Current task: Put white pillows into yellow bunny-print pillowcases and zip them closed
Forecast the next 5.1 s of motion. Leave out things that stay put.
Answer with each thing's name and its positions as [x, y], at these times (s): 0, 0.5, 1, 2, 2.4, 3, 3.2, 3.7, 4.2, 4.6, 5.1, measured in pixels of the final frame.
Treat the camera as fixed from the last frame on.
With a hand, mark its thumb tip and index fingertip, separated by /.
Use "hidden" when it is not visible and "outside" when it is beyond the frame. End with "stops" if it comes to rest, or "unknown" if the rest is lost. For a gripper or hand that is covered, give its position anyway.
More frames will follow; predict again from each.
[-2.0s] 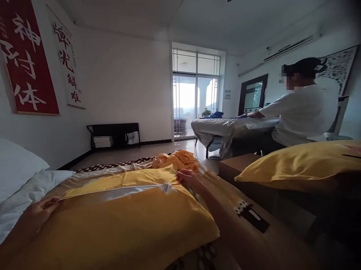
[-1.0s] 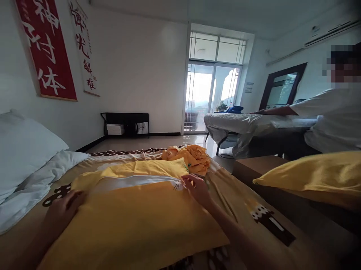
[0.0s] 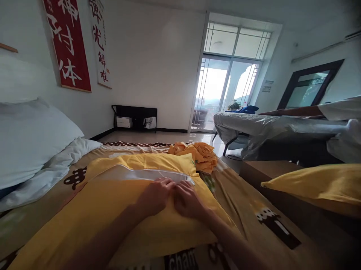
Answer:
pillow in yellow bunny-print pillowcase: [133, 201] [131, 201] [131, 199] [140, 188] [139, 189] [136, 191] [135, 191] [139, 190] [143, 184] [146, 183] [145, 182]
left hand: [168, 191]/[175, 188] [178, 204]/[185, 192] unknown
right hand: [178, 197]/[172, 194] [189, 179]/[188, 178] [192, 170]/[191, 172] [195, 190]/[190, 187] [193, 187]/[193, 191] [194, 185]/[191, 188] [192, 183]/[192, 187] [193, 187]/[193, 190] [192, 179]/[195, 185] [195, 176]/[194, 183] [195, 176]/[194, 182]

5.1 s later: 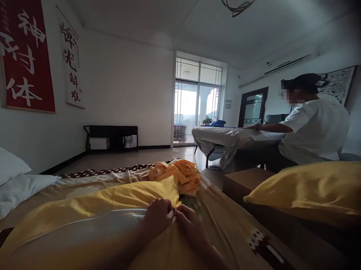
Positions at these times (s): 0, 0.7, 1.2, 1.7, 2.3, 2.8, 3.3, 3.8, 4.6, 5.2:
pillow in yellow bunny-print pillowcase: [108, 236] [107, 236] [112, 232] [112, 234] [114, 233] [112, 231] [113, 233] [112, 235] [113, 227] [113, 229]
left hand: [172, 210]/[172, 213] [163, 211]/[165, 211] [164, 207]/[166, 201] [145, 205]/[143, 212] [144, 208]/[142, 215] [139, 232]/[141, 236] [143, 236]/[153, 232] [136, 241]/[144, 241] [160, 207]/[158, 207] [155, 206]/[155, 210]
right hand: [175, 210]/[175, 217] [173, 212]/[168, 216] [174, 206]/[173, 211] [174, 211]/[173, 219] [158, 214]/[153, 217] [153, 212]/[149, 210] [156, 212]/[153, 213] [163, 211]/[156, 208] [163, 203]/[162, 198] [162, 209]/[159, 213]

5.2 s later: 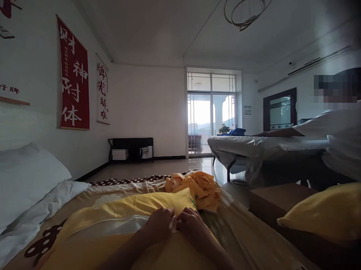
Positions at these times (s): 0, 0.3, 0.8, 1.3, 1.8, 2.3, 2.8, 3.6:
pillow in yellow bunny-print pillowcase: [135, 235] [137, 236] [139, 239] [140, 245] [128, 254] [133, 260] [133, 260] [139, 262]
left hand: [173, 217]/[172, 222] [166, 216]/[165, 224] [144, 217]/[143, 224] [105, 223]/[102, 236] [60, 240]/[61, 252] [57, 248]/[54, 261] [38, 250]/[40, 256] [56, 244]/[52, 254]
right hand: [179, 222]/[177, 225] [182, 219]/[181, 226] [185, 217]/[184, 225] [184, 223]/[183, 231] [140, 238]/[130, 232] [83, 257]/[80, 263] [86, 257]/[82, 262] [190, 214]/[191, 214]

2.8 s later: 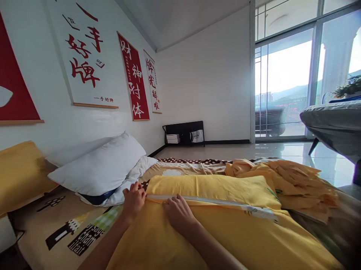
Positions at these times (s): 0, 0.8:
right hand: [168, 207]/[166, 209] [273, 209]/[273, 210]

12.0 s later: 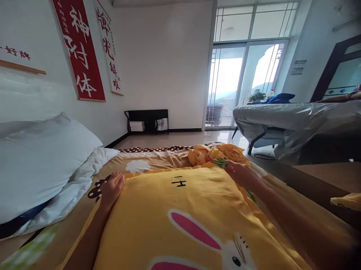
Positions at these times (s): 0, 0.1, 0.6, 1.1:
left hand: [126, 176]/[126, 174] [148, 182]/[150, 169] [139, 201]/[142, 187] [168, 209]/[175, 188]
right hand: [221, 169]/[219, 166] [199, 175]/[196, 164] [207, 200]/[203, 186] [189, 248]/[176, 216]

